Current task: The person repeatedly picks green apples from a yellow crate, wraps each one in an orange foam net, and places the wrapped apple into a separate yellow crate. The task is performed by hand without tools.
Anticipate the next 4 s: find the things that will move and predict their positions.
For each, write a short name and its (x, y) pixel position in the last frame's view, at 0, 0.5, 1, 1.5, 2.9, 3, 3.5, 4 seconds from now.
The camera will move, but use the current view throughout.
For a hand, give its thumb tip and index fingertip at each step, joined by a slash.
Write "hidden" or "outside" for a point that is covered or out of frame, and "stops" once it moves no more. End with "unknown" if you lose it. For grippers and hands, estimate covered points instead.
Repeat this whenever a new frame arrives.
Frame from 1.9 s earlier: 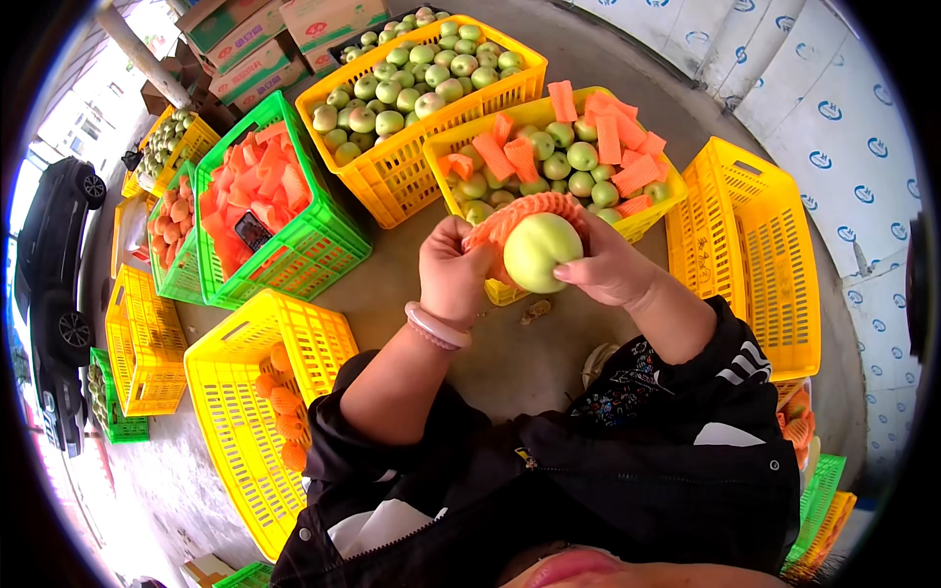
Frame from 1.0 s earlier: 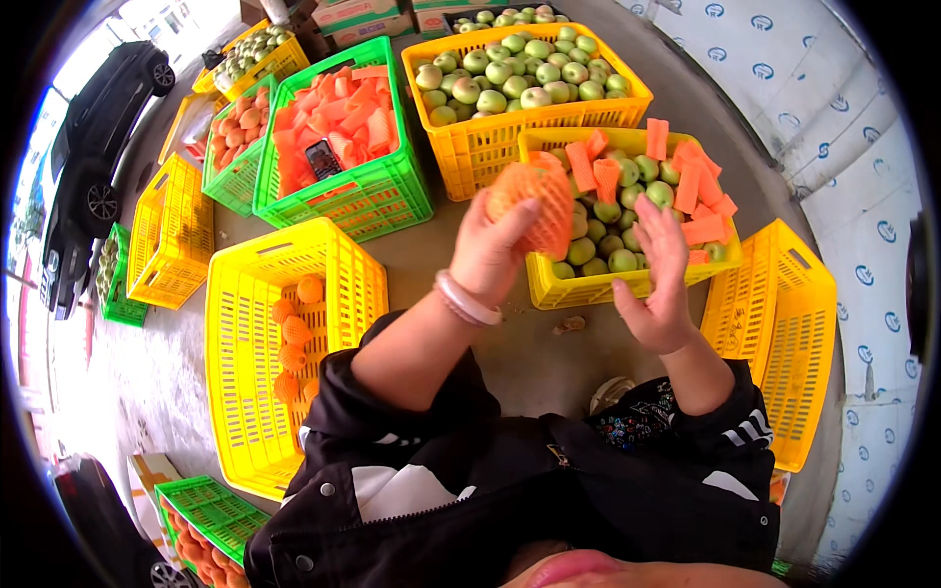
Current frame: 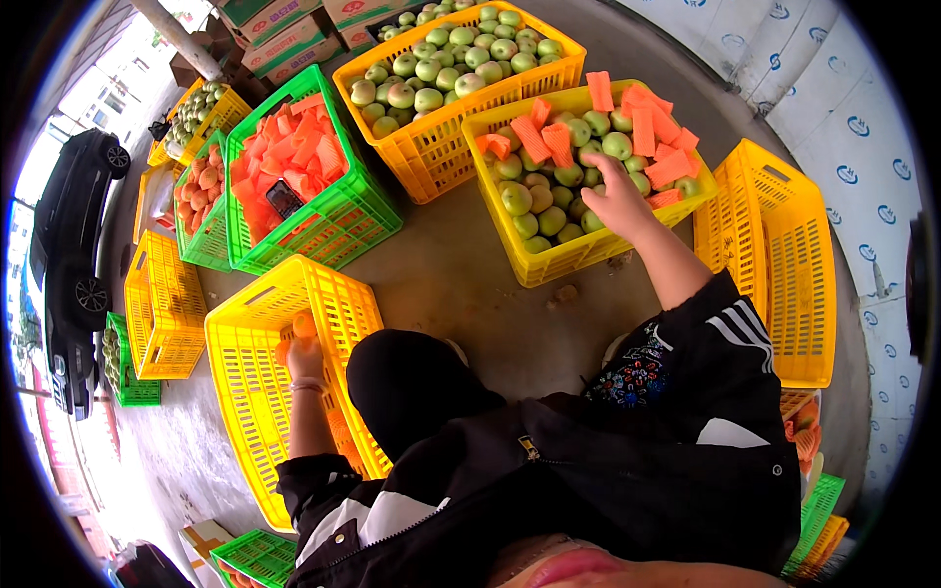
green apple: hidden hidden hidden hidden hidden hidden (528, 157) (504, 175)
orange foam net: (557, 143) (557, 143) (565, 150) (541, 136) (532, 158) (530, 174) (534, 139) (498, 154)
left hand: (314, 339)/(311, 339) (529, 306)/(525, 281) (527, 317)/(527, 294) (487, 173)/(490, 170) (469, 190)/(472, 195) (490, 206)/(491, 209) (503, 210)/(504, 211) (496, 177)/(508, 168)
right hand: (584, 190)/(587, 157) (567, 196)/(566, 165) (577, 171)/(575, 173) (560, 124)/(542, 122) (528, 197)/(534, 177) (528, 215)/(534, 200) (522, 177)/(527, 143) (512, 201)/(500, 159)

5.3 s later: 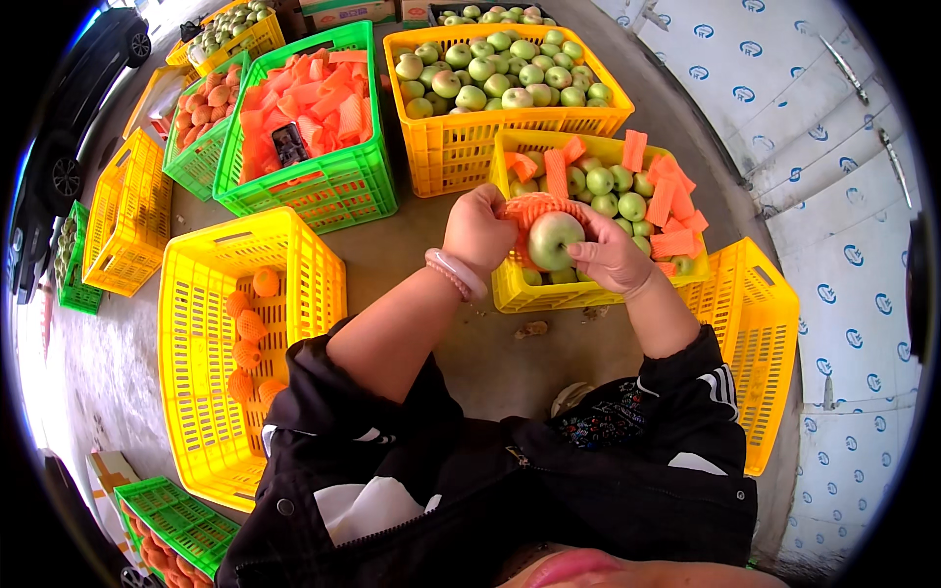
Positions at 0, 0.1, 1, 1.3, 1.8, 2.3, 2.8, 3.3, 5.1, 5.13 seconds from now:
green apple: (556, 241) (553, 225) (285, 224) hidden hidden hidden hidden hidden hidden hidden
orange foam net: (529, 216) (533, 216) (286, 221) (252, 388) hidden hidden hidden hidden hidden hidden
orange foam net: (672, 243) (672, 243) (672, 243) (671, 242) (673, 244) (664, 249) (568, 227) (544, 245) (624, 235) (613, 237)
left hand: (510, 225)/(502, 217) (509, 215)/(497, 210) (280, 212)/(287, 203) (272, 361)/(271, 361) (290, 365)/(284, 363) (480, 215)/(483, 197) (542, 213)/(537, 215) (531, 216)/(528, 222) (530, 235)/(532, 221) (530, 235)/(531, 222)
right hand: (571, 247)/(549, 206) (555, 227)/(554, 192) (643, 250)/(654, 239) (661, 255)/(668, 248) (654, 255)/(669, 241) (671, 235)/(675, 239) (549, 229)/(554, 217) (548, 224)/(539, 228) (602, 244)/(615, 231) (596, 251)/(609, 236)

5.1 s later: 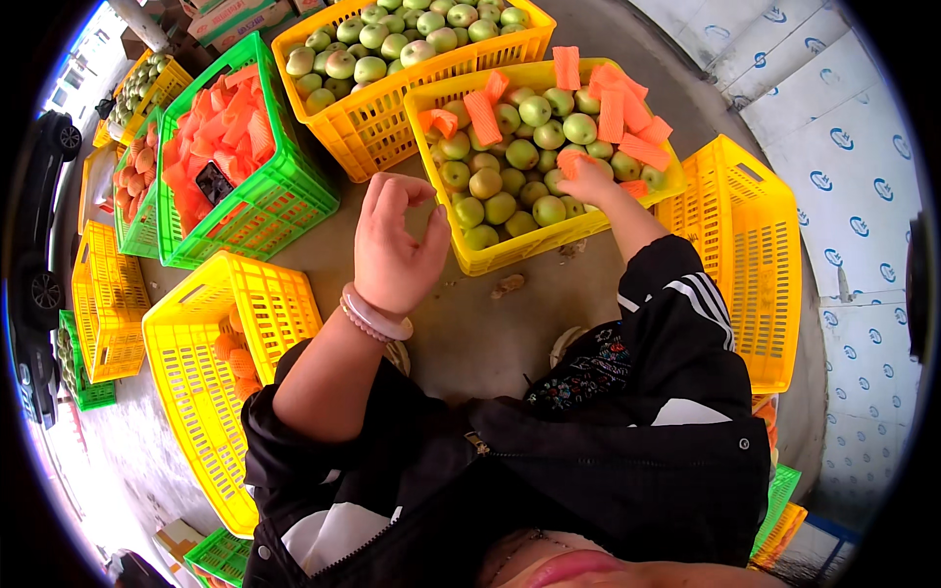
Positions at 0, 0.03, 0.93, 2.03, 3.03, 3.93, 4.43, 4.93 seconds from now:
green apple: hidden hidden (501, 166) (535, 281) (426, 204) hidden hidden hidden
orange foam net: (572, 163) (560, 169) (516, 131) (469, 272) (425, 199) (289, 427) hidden hidden
left hand: (433, 210)/(427, 195) (433, 211)/(427, 197) (452, 211)/(437, 200) (446, 299)/(511, 234) (416, 194)/(423, 165) (298, 420)/(294, 423) (228, 328)/(224, 325) (458, 245)/(453, 242)
right hand: (554, 178)/(566, 159) (549, 187)/(560, 166) (494, 191)/(505, 151) (596, 279)/(495, 213) (480, 282)/(464, 234) (531, 179)/(521, 162) (557, 160)/(557, 143) (509, 182)/(499, 155)

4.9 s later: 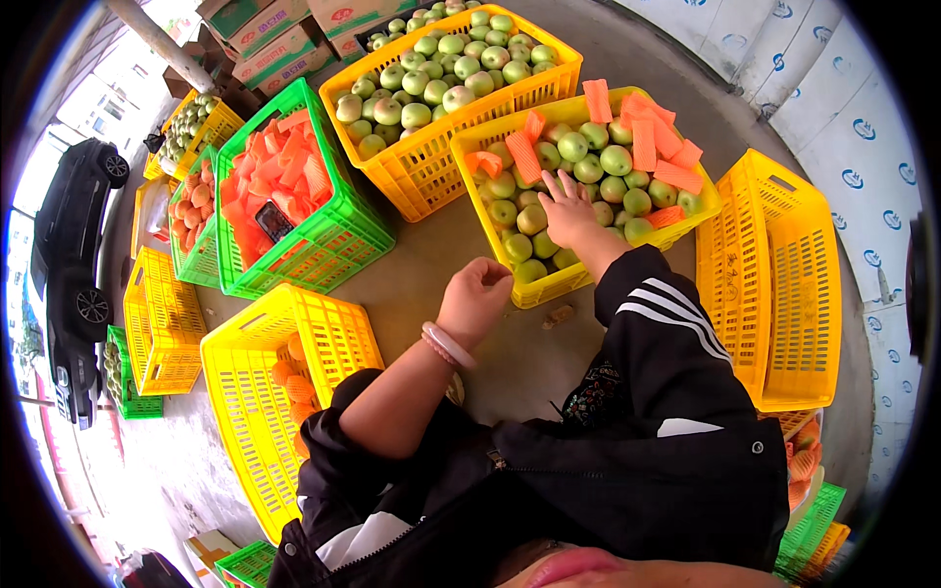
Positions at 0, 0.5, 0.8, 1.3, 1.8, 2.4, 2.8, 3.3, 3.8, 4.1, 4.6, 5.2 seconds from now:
green apple: hidden hidden hidden hidden hidden hidden (532, 222) (496, 212) (527, 278) (573, 279) (554, 265) (517, 256)
orange foam net: (523, 156) (494, 160) (483, 205) (474, 238) (471, 229) (542, 201) (538, 202) (518, 244) (553, 247) (517, 281) (532, 232) (514, 250)
left hand: (511, 279)/(506, 276) (502, 244)/(485, 234) (488, 219)/(479, 220) (483, 251)/(469, 247) (504, 255)/(495, 258) (532, 393)/(527, 368) (528, 392)/(524, 368) (512, 262)/(463, 199) (541, 299)/(511, 223) (498, 263)/(535, 232) (510, 255)/(498, 257) (512, 256)/(524, 215)
right hand: (557, 218)/(547, 192) (524, 183)/(521, 170) (498, 221)/(499, 212) (512, 290)/(493, 269) (501, 215)/(472, 223) (541, 232)/(530, 209) (537, 238)/(528, 205) (523, 186)/(495, 200) (545, 274)/(524, 235) (616, 266)/(553, 233) (582, 271)/(559, 213) (550, 311)/(550, 264)

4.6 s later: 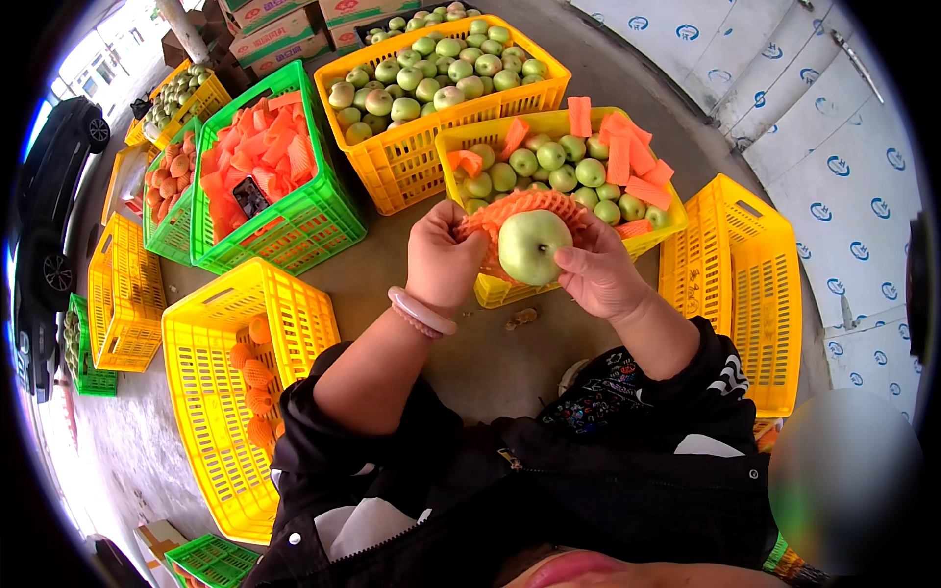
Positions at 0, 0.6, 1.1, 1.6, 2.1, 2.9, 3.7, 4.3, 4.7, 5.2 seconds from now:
green apple: (534, 247) (500, 235) (268, 261) hidden hidden hidden hidden hidden hidden hidden
orange foam net: (515, 215) (497, 228) (268, 259) (260, 432) (287, 426) hidden hidden hidden hidden hidden
orange foam net: (634, 228) (634, 228) (634, 228) (634, 228) (634, 228) (624, 230) (448, 238) (421, 256) (403, 239) (427, 243)
left hand: (491, 236)/(480, 237) (498, 231)/(508, 200) (234, 257)/(264, 234) (271, 413)/(267, 415) (304, 416)/(294, 414) (443, 257)/(443, 244) (431, 242)/(434, 231) (407, 262)/(397, 259) (430, 281)/(424, 276) (461, 290)/(462, 280)
right hand: (560, 251)/(541, 201) (527, 289)/(535, 236) (521, 275)/(512, 232) (534, 294)/(522, 254) (558, 294)/(552, 262) (635, 230)/(643, 223) (454, 285)/(445, 260) (434, 299)/(423, 260) (439, 238)/(420, 238) (471, 194)/(429, 202)

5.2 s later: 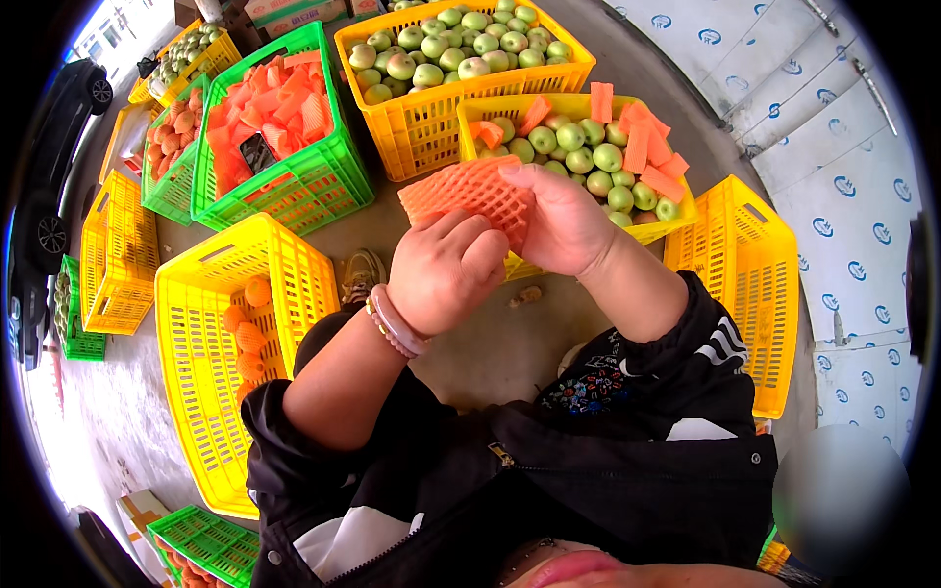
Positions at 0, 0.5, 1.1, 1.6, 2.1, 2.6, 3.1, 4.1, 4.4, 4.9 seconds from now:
green apple: hidden hidden (514, 170) (510, 198) (537, 199) (579, 261) (552, 197) hidden hidden hidden
orange foam net: (468, 197) (524, 200) (528, 161) (532, 214) (534, 160) (537, 219) (546, 189) (249, 317) (276, 398) hidden
left hand: (490, 253)/(495, 240) (474, 220)/(473, 212) (476, 215)/(466, 198) (530, 234)/(497, 164) (497, 184)/(480, 152) (520, 243)/(538, 224) (534, 245)/(517, 211) (231, 311)/(239, 306) (276, 364)/(276, 368) (227, 287)/(229, 284)
right hand: (513, 154)/(467, 158) (512, 239)/(512, 215) (515, 163)/(508, 160) (553, 184)/(511, 179) (571, 198)/(533, 164) (626, 261)/(548, 201) (536, 224)/(568, 156) (590, 204)/(600, 183) (590, 228)/(597, 210) (611, 212)/(618, 196)

